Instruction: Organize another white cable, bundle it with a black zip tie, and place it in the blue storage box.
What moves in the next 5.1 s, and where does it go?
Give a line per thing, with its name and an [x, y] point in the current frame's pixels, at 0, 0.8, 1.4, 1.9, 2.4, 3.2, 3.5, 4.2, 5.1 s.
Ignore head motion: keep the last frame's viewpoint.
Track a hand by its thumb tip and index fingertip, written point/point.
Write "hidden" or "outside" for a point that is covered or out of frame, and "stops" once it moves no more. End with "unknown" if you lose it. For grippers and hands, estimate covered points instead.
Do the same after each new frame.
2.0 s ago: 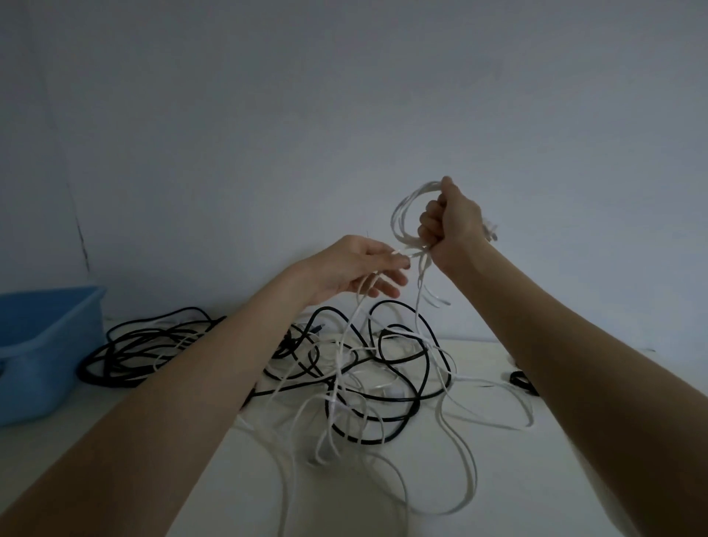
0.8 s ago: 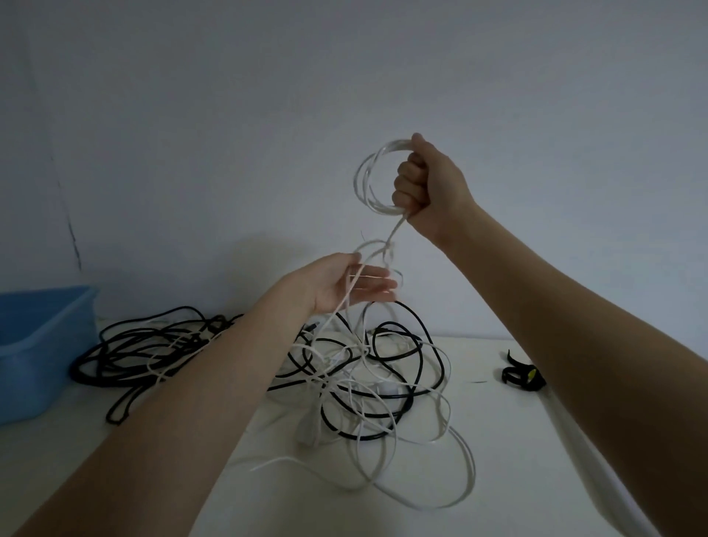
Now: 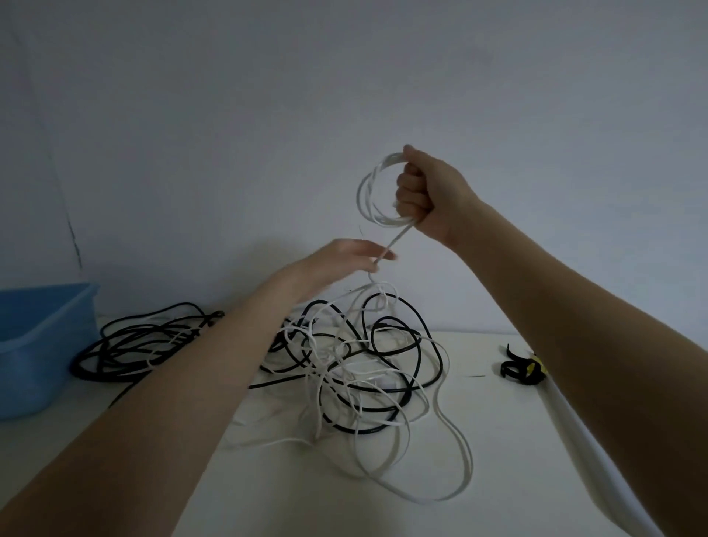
long white power cable: [385, 221] [405, 253] [442, 311] [382, 244] [382, 241] [399, 225] [400, 285] [373, 255] [376, 267]
left hand: [377, 270]/[395, 261] [398, 285]/[399, 281] [410, 310]/[421, 304] [365, 224]/[369, 221] [363, 226]/[364, 217] [389, 214]/[388, 219] [400, 200]/[397, 214] [327, 210]/[350, 226] [343, 201]/[350, 227]
right hand: [402, 153]/[427, 172] [410, 187]/[445, 197] [383, 290]/[407, 297] [401, 198]/[396, 210] [390, 212]/[393, 225] [430, 184]/[421, 197] [372, 241]/[383, 241] [373, 228]/[373, 237] [371, 228]/[379, 229]

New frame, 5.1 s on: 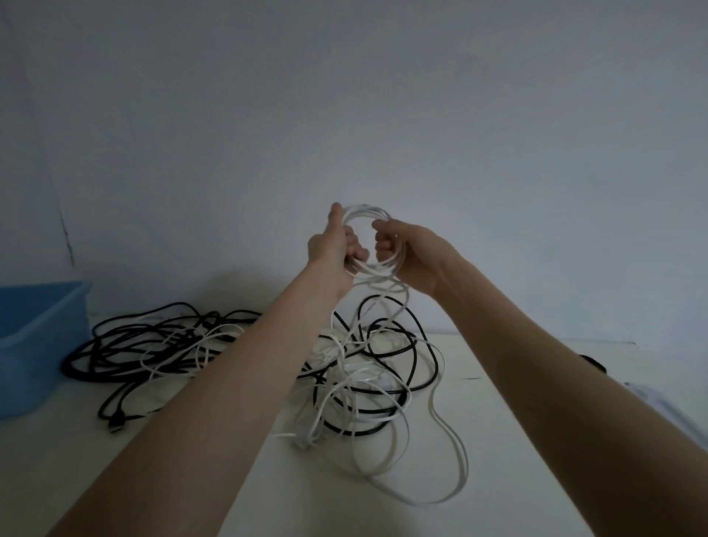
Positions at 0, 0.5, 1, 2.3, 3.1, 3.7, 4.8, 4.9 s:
long white power cable: [374, 269] [380, 244] [397, 223] [355, 271] [405, 211] [390, 259] [388, 182] [398, 150]
left hand: [342, 203]/[348, 228] [358, 213]/[373, 240] [358, 282]/[364, 281] [288, 218]/[310, 236] [293, 280]/[303, 287] [280, 230]/[311, 264] [390, 272]/[394, 297] [360, 294]/[355, 314]
right hand: [369, 230]/[377, 231] [392, 227]/[390, 235] [423, 195]/[423, 207] [340, 271]/[344, 291] [417, 189]/[429, 192] [397, 238]/[394, 234] [406, 148]/[404, 156] [426, 115]/[423, 122]

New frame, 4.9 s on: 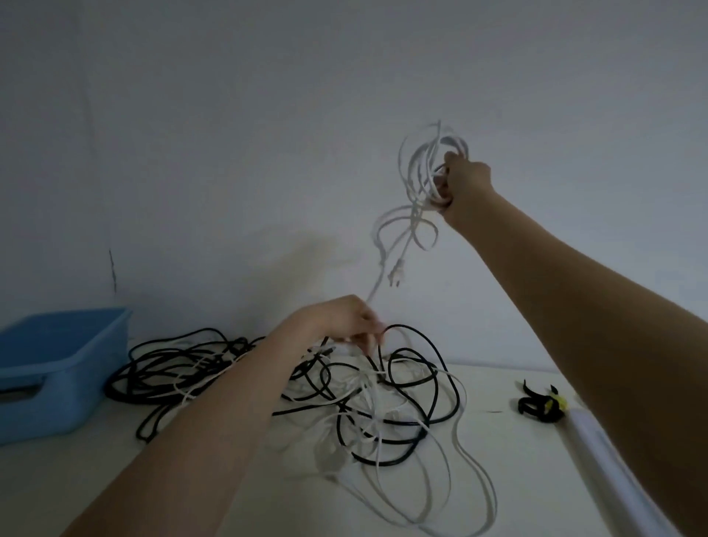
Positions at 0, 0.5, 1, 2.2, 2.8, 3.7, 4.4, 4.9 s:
long white power cable: [420, 194] [406, 207] [447, 227] [454, 260] [404, 232] [418, 249] [430, 316] [434, 328]
left hand: [384, 325]/[379, 344] [382, 273]/[387, 263] [378, 271]/[379, 283] [355, 307]/[350, 304] [371, 343]/[383, 344] [403, 334]/[409, 336] [416, 316]/[430, 319] [407, 292]/[429, 317]
right hand: [445, 162]/[443, 169] [414, 182]/[420, 185] [462, 211]/[469, 212] [472, 239]/[476, 247] [411, 191]/[424, 202] [423, 211]/[435, 222] [442, 290]/[443, 309] [445, 311]/[453, 314]

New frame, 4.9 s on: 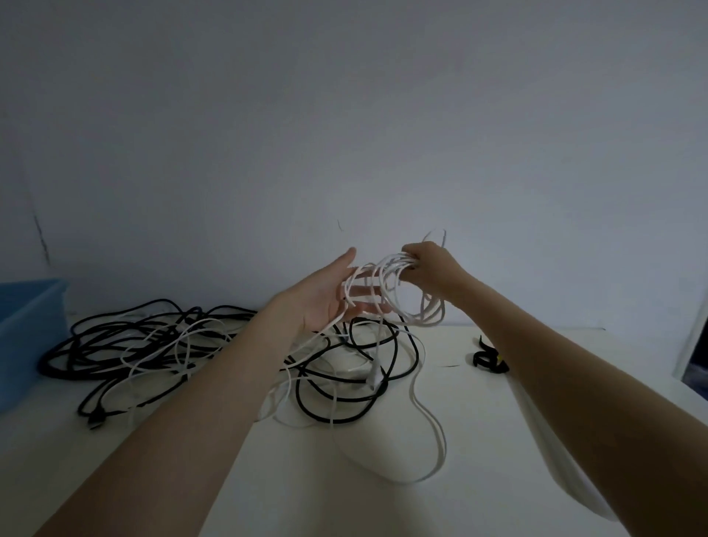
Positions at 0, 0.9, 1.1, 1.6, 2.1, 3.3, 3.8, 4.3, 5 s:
long white power cable: [389, 288] [391, 287] [398, 303] [395, 301] [395, 292] [375, 341] [407, 226] [394, 250] [412, 235]
left hand: [362, 252]/[384, 277] [372, 268]/[376, 259] [370, 298]/[377, 285] [359, 313]/[355, 317] [299, 286]/[303, 294] [325, 304]/[341, 305] [266, 293]/[273, 305] [364, 237]/[366, 233] [363, 271]/[362, 262]
right hand: [402, 270]/[409, 273] [392, 270]/[376, 279] [401, 283]/[385, 293] [403, 281]/[390, 283] [414, 265]/[413, 267] [374, 329]/[367, 310] [426, 193]/[424, 200] [383, 248]/[395, 243] [398, 191]/[405, 192]

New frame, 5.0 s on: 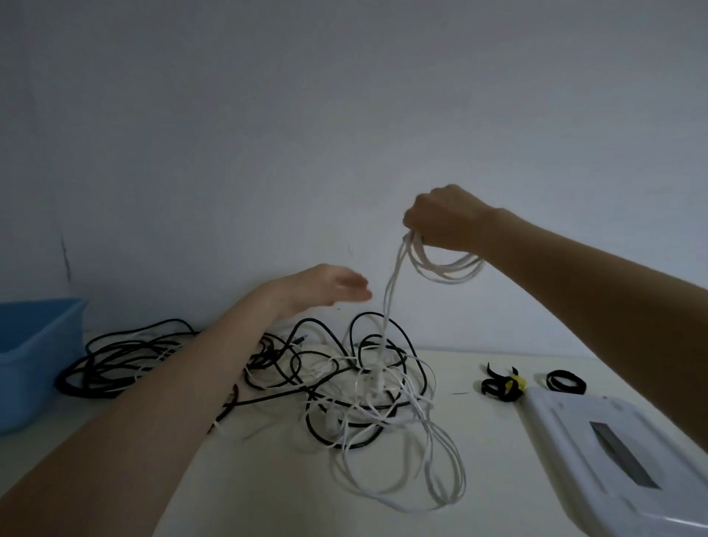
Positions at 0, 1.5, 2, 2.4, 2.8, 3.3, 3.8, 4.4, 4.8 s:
long white power cable: [423, 264] [384, 294] [378, 294] [374, 293] [367, 265] [344, 244] [347, 262] [340, 275] [339, 295]
left hand: [376, 297]/[374, 288] [384, 273]/[380, 257] [380, 255]/[384, 260] [382, 231]/[380, 256] [349, 206]/[340, 228] [313, 201]/[317, 218] [333, 220]/[326, 234] [335, 229]/[325, 243] [330, 260]/[318, 274]
right hand: [410, 223]/[416, 223] [388, 273]/[381, 253] [386, 279]/[388, 283] [370, 248]/[370, 262] [362, 272]/[355, 270] [358, 259]/[365, 245] [377, 321]/[362, 329] [377, 321]/[387, 308] [374, 296]/[384, 296]

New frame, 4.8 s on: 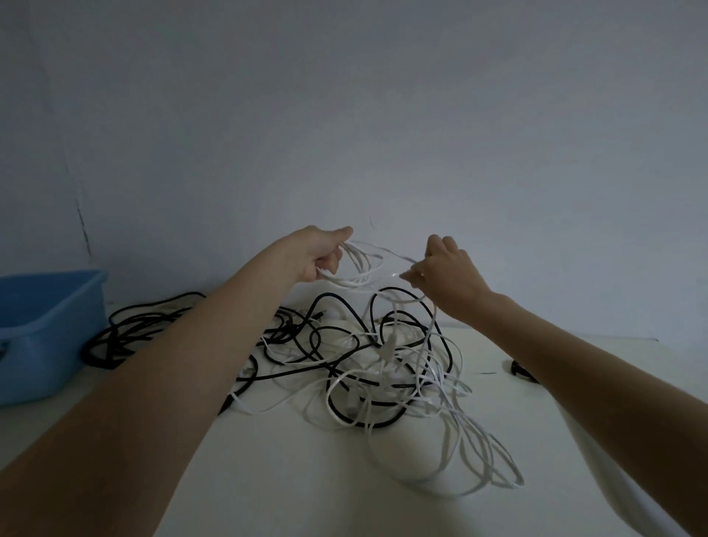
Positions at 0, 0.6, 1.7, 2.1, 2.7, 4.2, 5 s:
long white power cable: [361, 269] [375, 244] [339, 286] [362, 307] [339, 293] [315, 321] [295, 289]
left hand: [351, 231]/[339, 246] [344, 223]/[347, 227] [315, 272]/[315, 274] [364, 278]/[360, 276] [320, 254]/[329, 267] [287, 298]/[283, 314] [287, 231]/[287, 248]
right hand: [399, 271]/[410, 271] [400, 152]/[425, 137] [406, 202]/[411, 209] [391, 310]/[395, 317] [412, 183]/[402, 217] [380, 189]/[373, 209] [334, 295]/[335, 289]

